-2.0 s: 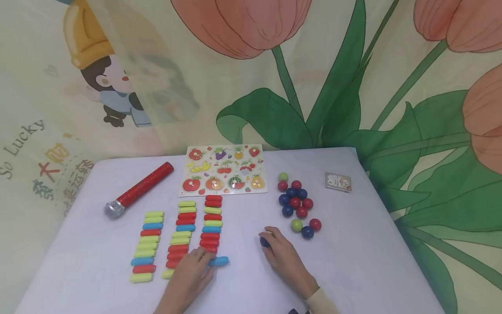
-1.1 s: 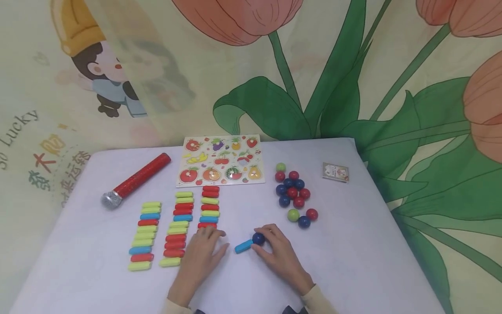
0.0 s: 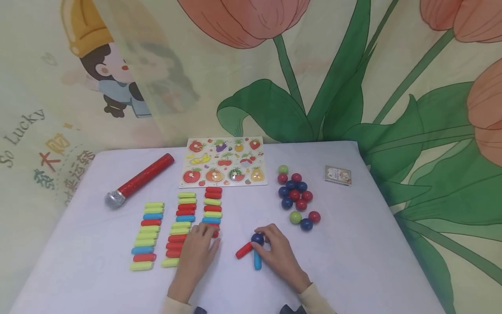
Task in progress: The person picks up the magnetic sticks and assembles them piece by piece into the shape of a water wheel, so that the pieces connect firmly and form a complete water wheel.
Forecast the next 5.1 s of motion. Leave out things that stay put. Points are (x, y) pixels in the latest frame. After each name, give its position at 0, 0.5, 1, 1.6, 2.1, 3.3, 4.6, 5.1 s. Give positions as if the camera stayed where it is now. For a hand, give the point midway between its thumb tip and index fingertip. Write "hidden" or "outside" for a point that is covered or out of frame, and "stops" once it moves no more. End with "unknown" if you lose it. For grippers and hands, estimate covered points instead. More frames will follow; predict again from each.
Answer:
blue magnetic stick: (257, 260) (262, 253) (266, 246) (265, 245) (266, 240) (258, 220) (253, 218) (245, 220)
red magnetic stick: (244, 250) (252, 255) (253, 256) (256, 258) (263, 256) hidden hidden (259, 218)
red magnetic stick: (213, 234) (233, 244) (242, 246) (243, 250) (250, 255) hidden hidden hidden
red magnetic stick: (212, 227) (212, 227) (212, 227) (212, 229) (235, 241) (251, 251) (255, 254) (262, 240)
blue magnetic stick: (211, 221) (211, 221) (211, 221) (211, 221) (211, 221) (221, 232) (239, 243) (246, 249)
yellow-green magnetic stick: (213, 215) (213, 215) (213, 215) (213, 215) (213, 215) (213, 215) (217, 215) (233, 233)
left hand: (220, 239) (232, 247) (242, 247) (211, 234) (235, 244) (220, 234) (217, 220) (230, 235)

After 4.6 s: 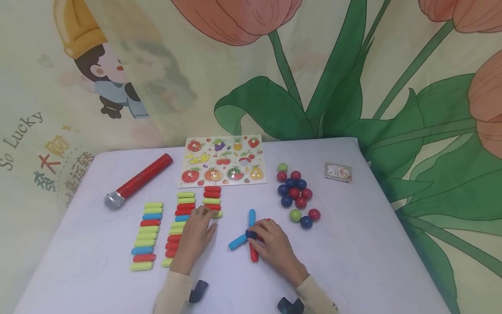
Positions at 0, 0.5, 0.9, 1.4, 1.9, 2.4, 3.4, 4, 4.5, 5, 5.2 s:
blue magnetic stick: (252, 217) (244, 219) (243, 220) (243, 219) (239, 214) (238, 217) hidden (253, 212) stops
red magnetic stick: hidden (257, 217) (256, 217) (256, 217) (256, 213) (254, 213) (254, 219) (264, 226) stops
red magnetic stick: hidden hidden hidden (266, 226) (266, 226) (268, 226) (263, 234) (262, 244) stops
red magnetic stick: (254, 253) (261, 239) (262, 240) (264, 242) (266, 243) (264, 246) (257, 248) (245, 254) (243, 255) (245, 250) (245, 250)
blue magnetic stick: (238, 242) (245, 248) (247, 248) (247, 248) (247, 256) (243, 256) (237, 256) hidden hidden hidden hidden
yellow-green magnetic stick: (216, 215) (232, 232) (237, 236) (240, 236) (234, 236) (228, 237) hidden (230, 219) (233, 216) hidden hidden
dark blue magnetic ball: (306, 222) (306, 222) (306, 222) (304, 225) (302, 227) (289, 228) (278, 232) (272, 252) stops
green magnetic ball: (295, 215) (295, 215) (295, 215) (295, 215) (295, 215) (295, 215) (294, 218) (283, 222) (277, 224) stops
left hand: (216, 219) (229, 234) (236, 239) (237, 233) (264, 226) (267, 228) (255, 222) (263, 228) (265, 228) (254, 220) (253, 220)
right hand: (247, 238) (247, 235) (248, 235) (289, 220) (298, 226) (284, 229) (289, 221) (278, 223) (273, 223) (290, 208) (292, 208)

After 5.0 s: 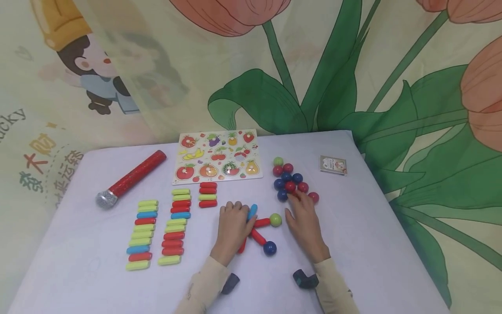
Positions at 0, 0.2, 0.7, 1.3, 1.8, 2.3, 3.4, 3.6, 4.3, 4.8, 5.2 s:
blue magnetic stick: (253, 211) (253, 211) (259, 220) (261, 219) (260, 223) (259, 224) (262, 226) (260, 225) (250, 240) (243, 246) hidden
red magnetic stick: (262, 222) (262, 222) (261, 237) (257, 236) (255, 236) (254, 237) (256, 239) (255, 237) hidden hidden hidden
red magnetic stick: (258, 237) (258, 237) (250, 249) (244, 247) (240, 245) (240, 243) (241, 247) (240, 244) hidden hidden hidden
red magnetic stick: (242, 246) (242, 246) hidden hidden hidden hidden hidden hidden (237, 208) (247, 209) (252, 213)
blue magnetic stick: hidden hidden hidden (230, 209) hidden hidden hidden (231, 210) (256, 214) (261, 220) (262, 228)
yellow-green magnetic stick: hidden hidden hidden (248, 204) (247, 206) (250, 209) (255, 212) (255, 213) (260, 232) (256, 239) (250, 245)
dark blue magnetic ball: (270, 249) (270, 248) (253, 265) (237, 256) (236, 257) (236, 259) (237, 259) (237, 259) (213, 224) (219, 212) (225, 206)
green magnetic ball: (275, 220) (275, 220) (274, 242) (265, 246) (265, 247) (265, 249) (266, 251) (266, 250) (227, 255) (219, 240) (213, 229)
red magnetic ball: (296, 195) (295, 197) (292, 202) (280, 215) (273, 222) (273, 223) (275, 226) (275, 225) (254, 258) (241, 259) (229, 259)
dark blue magnetic ball: (282, 195) (282, 195) (282, 195) (282, 195) (282, 195) (277, 207) (264, 202) (264, 202) (274, 240) (267, 251) (254, 260)
left hand: (251, 216) (250, 216) (257, 224) (259, 221) (253, 215) (250, 212) (253, 213) (246, 222) (249, 226) stops
right hand: (287, 202) (288, 203) (289, 203) (275, 216) (275, 206) (273, 207) (263, 203) (270, 205) (283, 206) (293, 203) (308, 195)

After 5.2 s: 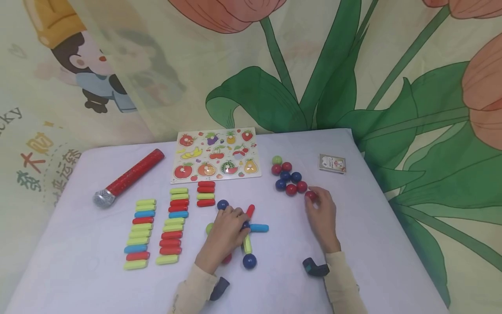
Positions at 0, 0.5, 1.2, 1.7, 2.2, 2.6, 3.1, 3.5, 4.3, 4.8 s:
red magnetic stick: hidden (221, 229) (220, 229) (228, 221) (236, 212) (238, 211) (237, 210) (236, 210) (240, 215) (239, 213)
red magnetic stick: hidden (229, 212) (228, 213) (228, 211) (254, 214) (256, 215) (258, 210) (258, 210) (254, 215) (258, 211)
red magnetic stick: (250, 212) (252, 207) (247, 209) (246, 212) (263, 224) (263, 225) (263, 223) (264, 221) (250, 242) (250, 242)
blue magnetic stick: (260, 228) (262, 226) (260, 227) (259, 227) (255, 243) (253, 244) (256, 250) (256, 249) (253, 244) (254, 249)
yellow-green magnetic stick: (248, 244) (248, 249) (248, 249) (246, 244) hidden hidden hidden hidden (233, 238) (233, 238)
dark blue magnetic ball: (223, 205) (223, 205) (222, 206) (222, 205) (260, 201) stops
green magnetic ball: (210, 229) (212, 229) (211, 230) (208, 229) (230, 204) stops
red magnetic ball: (227, 259) hidden hidden hidden (214, 227) (214, 223) stops
dark blue magnetic ball: (249, 261) (250, 261) (249, 261) (249, 260) (237, 255) (228, 251) (218, 247) stops
red magnetic ball: (311, 196) (288, 218) (274, 226) (274, 228) (264, 259) (261, 261) stops
red magnetic ball: (291, 189) (291, 189) (291, 189) (291, 189) (291, 189) (289, 198) (288, 208) (284, 222) (278, 230) (281, 227)
left hand: (250, 227) (261, 228) (259, 226) (245, 226) (250, 231) (249, 231) (265, 227) (266, 227) (230, 210) (208, 205)
right hand: (307, 194) (284, 217) (269, 226) (282, 218) (295, 206) (283, 193) (281, 209) (279, 222) (275, 225) (240, 230)

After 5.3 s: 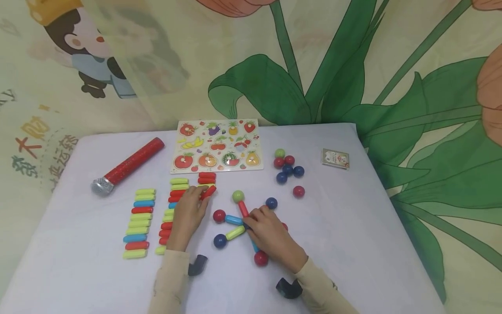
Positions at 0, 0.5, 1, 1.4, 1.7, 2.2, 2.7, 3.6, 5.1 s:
dark blue magnetic ball: (246, 223) (246, 228) (248, 231) (248, 231) (248, 231) (248, 230) (248, 228) (250, 231) (248, 237)
blue magnetic stick: (234, 220) (239, 215) (240, 219) (240, 219) (240, 219) (238, 219) (234, 225) (234, 234) (233, 242)
red magnetic stick: (243, 209) (254, 210) (253, 215) (253, 215) (253, 215) (253, 215) (245, 213) (239, 219) (238, 226)
red magnetic stick: (261, 213) (263, 221) (265, 230) (265, 230) (265, 230) (265, 230) (262, 224) (257, 214) (252, 220)
yellow-green magnetic stick: (235, 233) (232, 226) (232, 229) (232, 229) (232, 229) (232, 230) (235, 237) (241, 245) (240, 253)
dark blue magnetic ball: (271, 203) (283, 227) (280, 230) (280, 230) (280, 230) (279, 230) (273, 208) (262, 201) (255, 205)
green magnetic ball: (238, 196) (258, 199) (258, 200) (257, 199) (257, 200) (257, 201) (242, 199) (229, 207) (227, 213)
red magnetic ball: (219, 216) (230, 203) hidden hidden hidden (228, 207) (219, 219) (218, 239) (216, 248)
dark blue magnetic ball: (220, 241) (217, 222) (217, 228) (217, 228) (217, 228) (216, 229) (219, 245) (231, 260) (231, 269)
red magnetic ball: (261, 258) (244, 265) (246, 268) (246, 268) (246, 268) (248, 269) (266, 261) hidden (278, 255)
red magnetic ball: (285, 228) (278, 242) (272, 257) (272, 257) (272, 257) (273, 257) hidden hidden hidden
red magnetic stick: (208, 192) (224, 192) (244, 196) (245, 199) (244, 203) (243, 204) (230, 209) (224, 223) (220, 234)
yellow-green magnetic stick: (206, 188) (206, 188) (206, 188) (206, 188) (206, 188) (206, 188) (206, 188) (220, 192) (241, 210)
left hand: (209, 194) (223, 195) (243, 199) (243, 201) (243, 204) (235, 204) (222, 215) (219, 195) (238, 211)
right hand: (245, 227) (244, 230) (253, 203) (253, 201) (254, 201) (258, 208) (251, 232) (252, 232) (250, 221)

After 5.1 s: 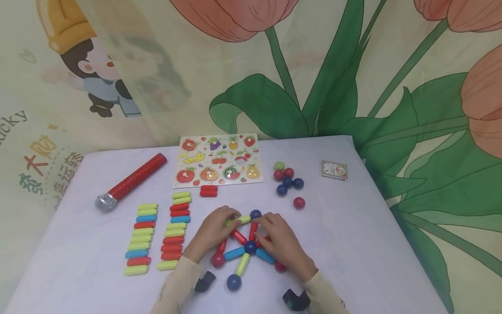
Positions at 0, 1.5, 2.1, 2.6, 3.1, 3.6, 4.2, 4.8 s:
blue magnetic stick: (235, 254) (249, 255) (249, 256) (250, 257) (250, 257) (254, 258) hidden hidden
red magnetic stick: (239, 237) (239, 241) (239, 243) (239, 245) (239, 244) (240, 247) (248, 263) (248, 264)
red magnetic stick: (253, 230) (245, 226) (245, 229) (244, 230) (243, 228) (240, 230) (235, 252) (234, 252)
red magnetic stick: hidden (259, 223) (258, 223) (257, 223) (258, 222) (254, 222) (239, 234) (239, 236)
blue magnetic stick: (265, 256) hidden hidden hidden hidden hidden (257, 228) (256, 228)
yellow-green magnetic stick: (242, 264) (261, 259) (261, 260) hidden hidden hidden hidden hidden
dark blue magnetic ball: (256, 215) (235, 214) (237, 213) (235, 215) (232, 217) (226, 234) (218, 257) (218, 258)
green magnetic ball: (228, 224) (223, 244) (222, 246) (222, 249) (222, 250) (225, 256) (244, 284) (244, 284)
red magnetic ball: (218, 260) (243, 274) (244, 276) (246, 277) (246, 277) (254, 277) hidden hidden
dark blue magnetic ball: (234, 282) (269, 274) (270, 274) (271, 273) (270, 274) (277, 259) (284, 242) (284, 242)
red magnetic ball: (280, 266) (282, 225) (281, 224) (280, 224) (280, 224) (278, 220) (261, 215) (260, 215)
red magnetic stick: (222, 246) (232, 259) (233, 261) (234, 262) (234, 262) (239, 266) (260, 278) (260, 277)
yellow-green magnetic stick: (242, 221) (229, 229) (226, 237) (226, 239) (227, 233) (226, 239) (232, 270) (231, 271)
red magnetic stick: (209, 194) (223, 197) (248, 209) (247, 213) (246, 213) (242, 215) (224, 241) (223, 244)
red magnetic stick: (209, 188) (209, 188) (209, 188) (209, 188) (213, 189) (235, 207) (239, 211) (242, 219)
left hand: (240, 222) (223, 199) (248, 213) (246, 215) (211, 191) (235, 213) (237, 216) (239, 222)
right hand: (252, 231) (249, 244) (248, 245) (248, 245) (248, 245) (248, 245) (245, 253) (245, 250)

